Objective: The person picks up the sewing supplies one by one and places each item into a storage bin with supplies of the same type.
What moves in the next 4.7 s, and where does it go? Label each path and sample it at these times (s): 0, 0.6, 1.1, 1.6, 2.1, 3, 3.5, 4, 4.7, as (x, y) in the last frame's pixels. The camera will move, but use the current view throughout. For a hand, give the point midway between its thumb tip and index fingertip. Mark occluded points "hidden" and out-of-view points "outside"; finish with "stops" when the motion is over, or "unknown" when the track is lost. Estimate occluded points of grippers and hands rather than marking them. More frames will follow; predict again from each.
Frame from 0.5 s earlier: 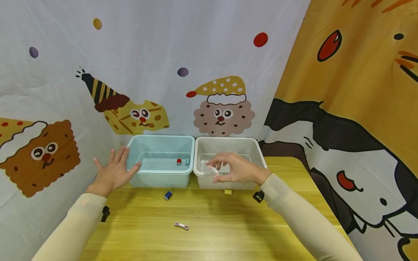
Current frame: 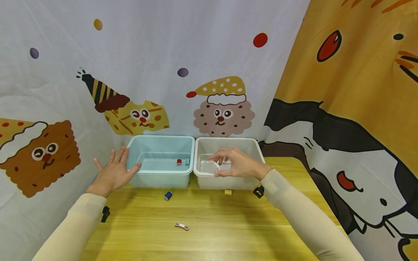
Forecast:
pink embroidery thread skein: (216, 165) (216, 161) (217, 158) (217, 156) (218, 154) (218, 150) (218, 147) (217, 143) (206, 164)
right hand: (212, 169) (212, 165) (213, 161) (214, 159) (214, 158) (214, 153) (213, 149) (213, 145) (215, 147)

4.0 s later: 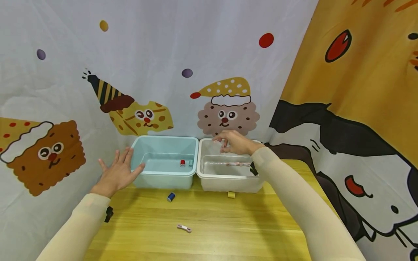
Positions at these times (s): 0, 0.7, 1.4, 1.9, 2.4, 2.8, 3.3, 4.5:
pink embroidery thread skein: (221, 145) (209, 166) stops
right hand: (217, 146) (219, 148) (221, 153) (221, 157) (221, 164) (222, 170) (226, 178) (230, 197)

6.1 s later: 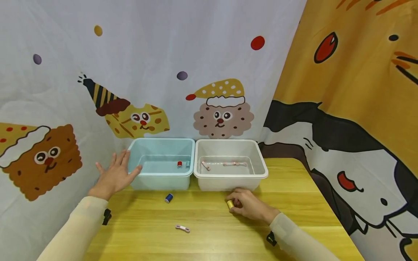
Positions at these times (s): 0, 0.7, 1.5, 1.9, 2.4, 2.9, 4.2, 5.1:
yellow thread spool: (231, 204) (230, 206) (226, 204) (225, 200) (223, 195) (217, 193) (200, 171) (186, 154)
right hand: (228, 206) (228, 208) (225, 205) (224, 202) (222, 197) (217, 195) (199, 173) (185, 157)

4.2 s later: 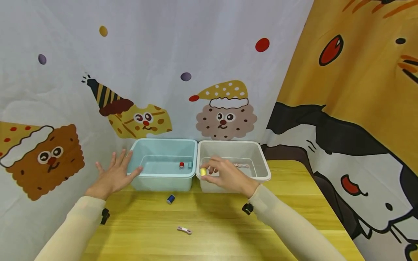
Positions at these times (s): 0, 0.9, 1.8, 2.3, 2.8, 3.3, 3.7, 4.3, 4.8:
yellow thread spool: (203, 173) (189, 155) (177, 143) (174, 139) (171, 137) (178, 162) stops
right hand: (201, 175) (187, 158) (175, 145) (171, 141) (168, 139) (174, 142) (181, 151) (188, 168) (191, 183)

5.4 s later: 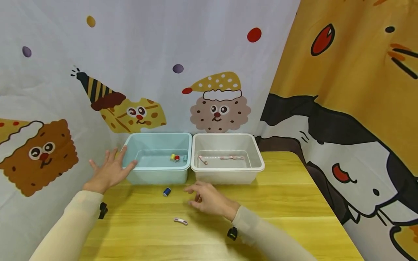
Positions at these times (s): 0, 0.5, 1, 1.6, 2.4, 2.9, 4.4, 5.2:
purple embroidery thread skein: (180, 221) (180, 221) (180, 221) (180, 221) (180, 220) (180, 220) (197, 189) (209, 168)
right hand: (187, 198) (183, 214) (180, 221) (175, 222) (177, 226) (178, 225) (195, 192) (206, 171)

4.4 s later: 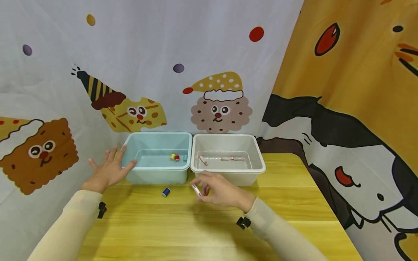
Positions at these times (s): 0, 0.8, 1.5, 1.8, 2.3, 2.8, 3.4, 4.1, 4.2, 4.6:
purple embroidery thread skein: (197, 190) (209, 169) (213, 152) (215, 146) (216, 141) (217, 139) (216, 137) (210, 161) stops
right hand: (194, 194) (205, 172) (211, 155) (213, 149) (214, 143) (214, 140) (214, 138) (215, 139) (215, 139) (212, 145)

